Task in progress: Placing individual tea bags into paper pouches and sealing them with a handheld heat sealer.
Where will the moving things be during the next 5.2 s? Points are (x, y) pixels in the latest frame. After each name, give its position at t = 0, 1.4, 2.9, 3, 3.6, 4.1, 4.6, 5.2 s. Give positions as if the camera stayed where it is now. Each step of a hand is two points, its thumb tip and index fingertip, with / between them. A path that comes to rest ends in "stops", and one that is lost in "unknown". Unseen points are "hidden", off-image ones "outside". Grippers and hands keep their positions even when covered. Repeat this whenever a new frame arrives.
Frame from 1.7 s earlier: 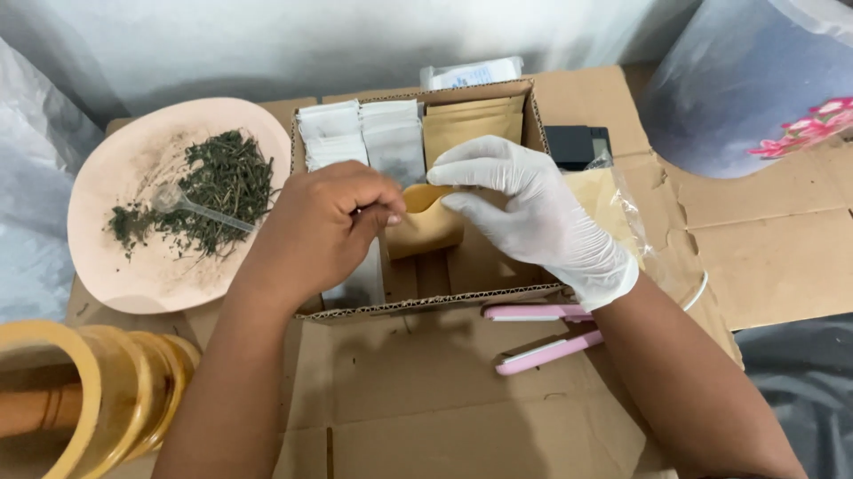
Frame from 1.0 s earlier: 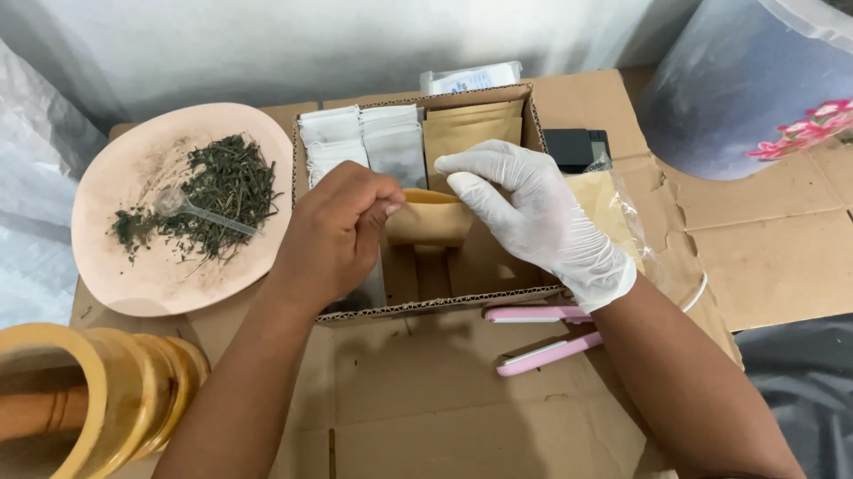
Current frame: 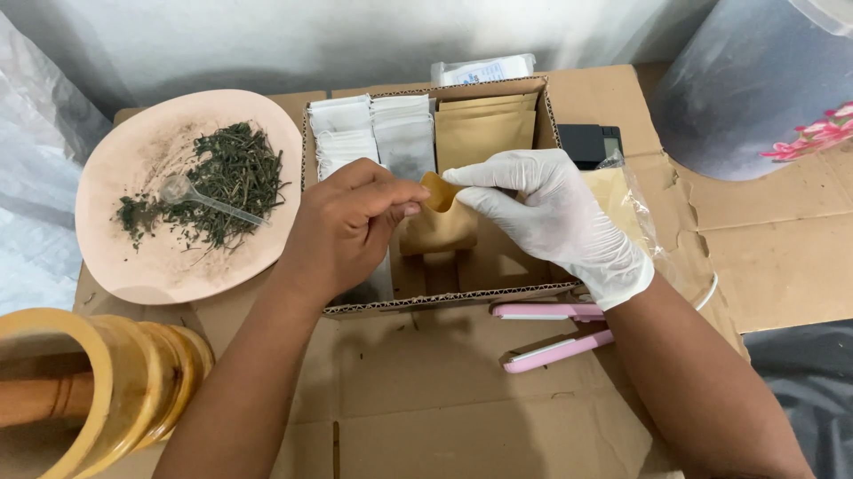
brown paper pouch: (439, 221) (434, 229) (442, 216) (441, 217) (447, 220) (444, 221) (445, 221) (425, 207)
left hand: (404, 198)/(427, 195) (413, 217)/(419, 174) (412, 195)/(421, 201) (409, 193)/(418, 200) (416, 200)/(414, 207) (415, 199)/(414, 207) (403, 197)/(409, 207) (381, 193)/(391, 198)
right hand: (462, 196)/(450, 176) (449, 215)/(434, 184) (477, 168)/(455, 153) (478, 168)/(454, 154) (472, 166)/(448, 152) (472, 173)/(446, 162) (482, 160)/(466, 150) (444, 172)/(415, 150)

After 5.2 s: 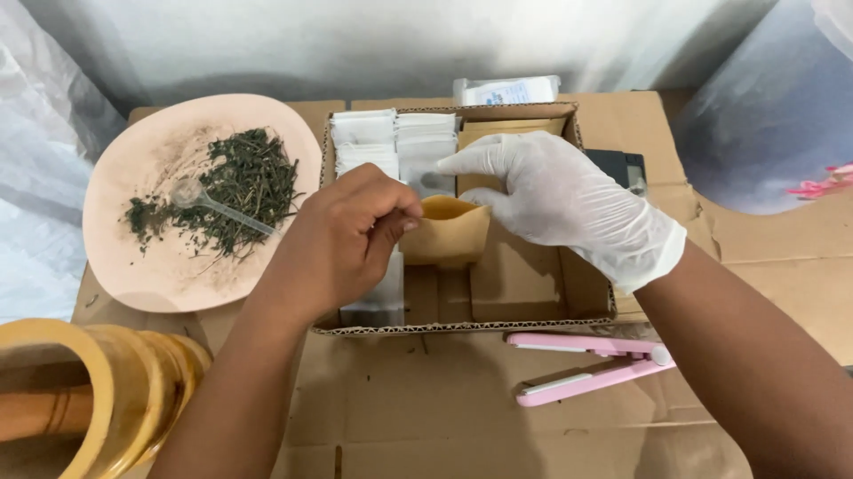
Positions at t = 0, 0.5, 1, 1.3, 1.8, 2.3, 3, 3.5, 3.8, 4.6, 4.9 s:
white tea bag: (426, 168) (426, 168) (426, 168) (426, 168) (419, 172) (421, 169) (424, 136) (491, 204) (488, 211) (492, 208) (516, 150)
left hand: (400, 216)/(411, 222) (400, 205)/(410, 209) (406, 204)/(416, 213) (402, 200)/(415, 210) (408, 207)/(418, 218) (407, 209)/(417, 222) (405, 211)/(417, 217) (409, 212)/(418, 225) (414, 210)/(423, 224) (411, 209)/(421, 223) (412, 216)/(418, 220)
right hand: (465, 194)/(435, 170) (441, 183)/(422, 162) (447, 189)/(431, 170) (442, 183)/(436, 171) (434, 191)/(428, 166) (434, 183)/(431, 169) (439, 128)/(445, 126) (507, 199)/(518, 212) (497, 208)/(506, 217) (497, 205)/(500, 211) (518, 169)/(484, 115)

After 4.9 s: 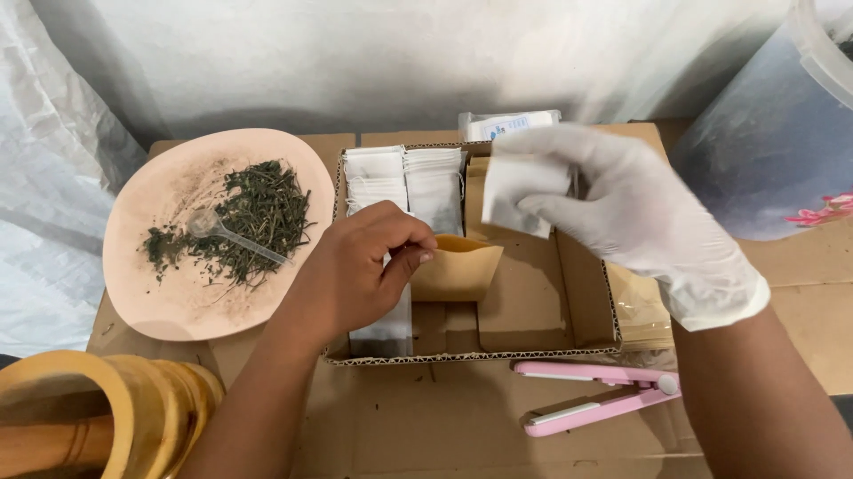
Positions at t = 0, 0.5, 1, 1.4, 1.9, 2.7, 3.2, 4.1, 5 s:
white tea bag: (524, 192) (510, 194) (497, 197) (487, 194) (487, 197) (481, 205) (475, 218) (466, 225) (462, 214)
left hand: (424, 251)/(430, 254) (424, 252)/(431, 256) (423, 248)/(431, 251) (428, 259)/(434, 260) (432, 253)/(436, 254) (437, 251)/(415, 239) (437, 254)/(409, 234) (428, 252)/(417, 229) (430, 252)/(419, 204)
right hand: (525, 208)/(494, 158) (514, 204)/(534, 129) (499, 202)/(514, 138) (494, 195)/(507, 143) (496, 194)/(515, 146) (490, 203)/(507, 154) (475, 224)/(483, 167) (465, 236)/(463, 186) (469, 223)/(466, 174)

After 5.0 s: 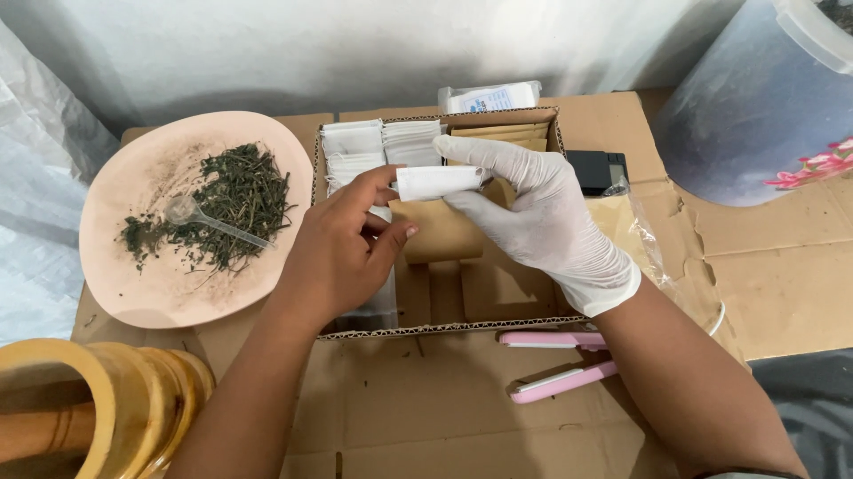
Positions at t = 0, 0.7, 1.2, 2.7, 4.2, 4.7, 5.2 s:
white tea bag: (437, 184) (428, 188) (422, 191) (421, 206) hidden hidden hidden
left hand: (409, 226)/(397, 178) (411, 217)/(394, 219) (410, 218)/(396, 213) (408, 223)/(404, 188) (407, 225)/(401, 210) (417, 233)/(411, 208) (420, 237)/(418, 214)
right hand: (445, 194)/(440, 143) (451, 185)/(443, 165) (446, 197)/(440, 178) (454, 201)/(438, 206) (459, 186)/(449, 174) stops

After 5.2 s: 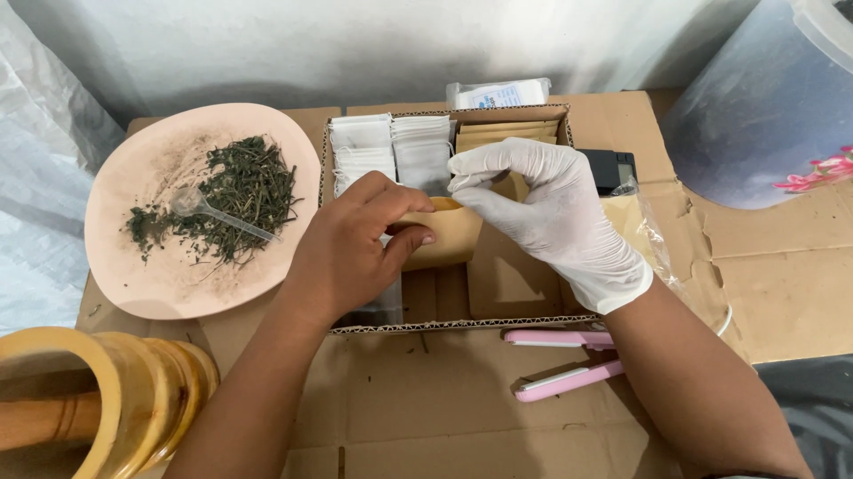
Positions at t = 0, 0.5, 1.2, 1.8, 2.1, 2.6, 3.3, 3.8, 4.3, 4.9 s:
left hand: (428, 233)/(427, 210) (431, 233)/(431, 209) (427, 228)/(420, 221) (426, 226)/(411, 218) (424, 222)/(410, 216) (426, 225)/(421, 216) (429, 233)/(432, 212) (422, 226)/(417, 218) (418, 223)/(414, 190) (436, 231)/(412, 219)
right hand: (455, 191)/(455, 170) (450, 206)/(449, 176) (443, 224)/(415, 182) (439, 209)/(416, 197) (439, 209)/(415, 198) (439, 224)/(420, 181) (445, 218)/(420, 180) (450, 208)/(436, 174) (447, 210)/(435, 193) (455, 206)/(446, 210)

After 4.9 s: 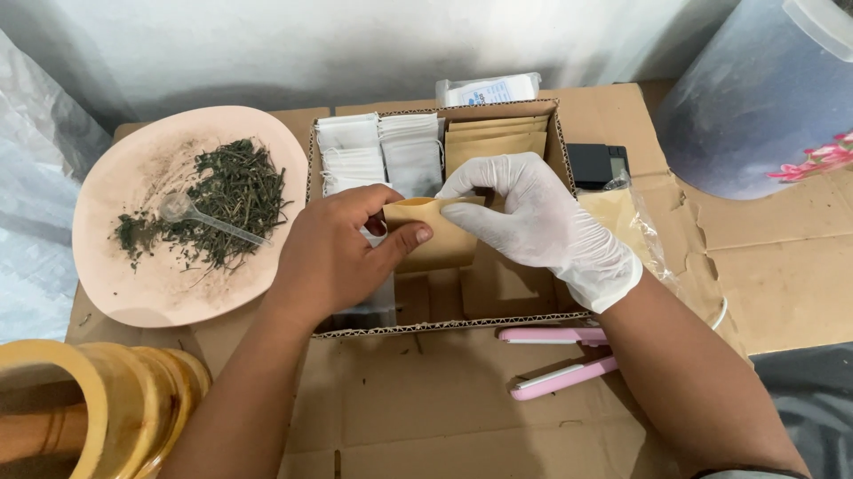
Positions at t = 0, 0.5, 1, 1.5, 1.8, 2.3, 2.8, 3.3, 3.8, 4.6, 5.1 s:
brown paper pouch: (435, 236) (439, 239) (428, 233) (428, 236) (428, 231) (426, 242) (424, 234) (425, 233) (423, 224) (421, 215) (420, 217)
left hand: (426, 230)/(402, 219) (429, 235)/(413, 209) (418, 210)/(407, 210) (421, 225)/(414, 224) (421, 216)/(408, 205) (404, 206)/(399, 198) (403, 217)/(410, 206) (401, 211)/(408, 199) (402, 205)/(411, 198) (398, 205)/(390, 185) (397, 203)/(389, 183)
right hand: (444, 204)/(435, 209) (447, 208)/(434, 209) (440, 220)/(427, 207) (445, 222)/(433, 211) (439, 205)/(435, 201) (434, 204)/(430, 207) (433, 205)/(428, 200) (432, 201)/(429, 190) (436, 198)/(433, 194) (439, 190)/(435, 175) (435, 196)/(436, 171)

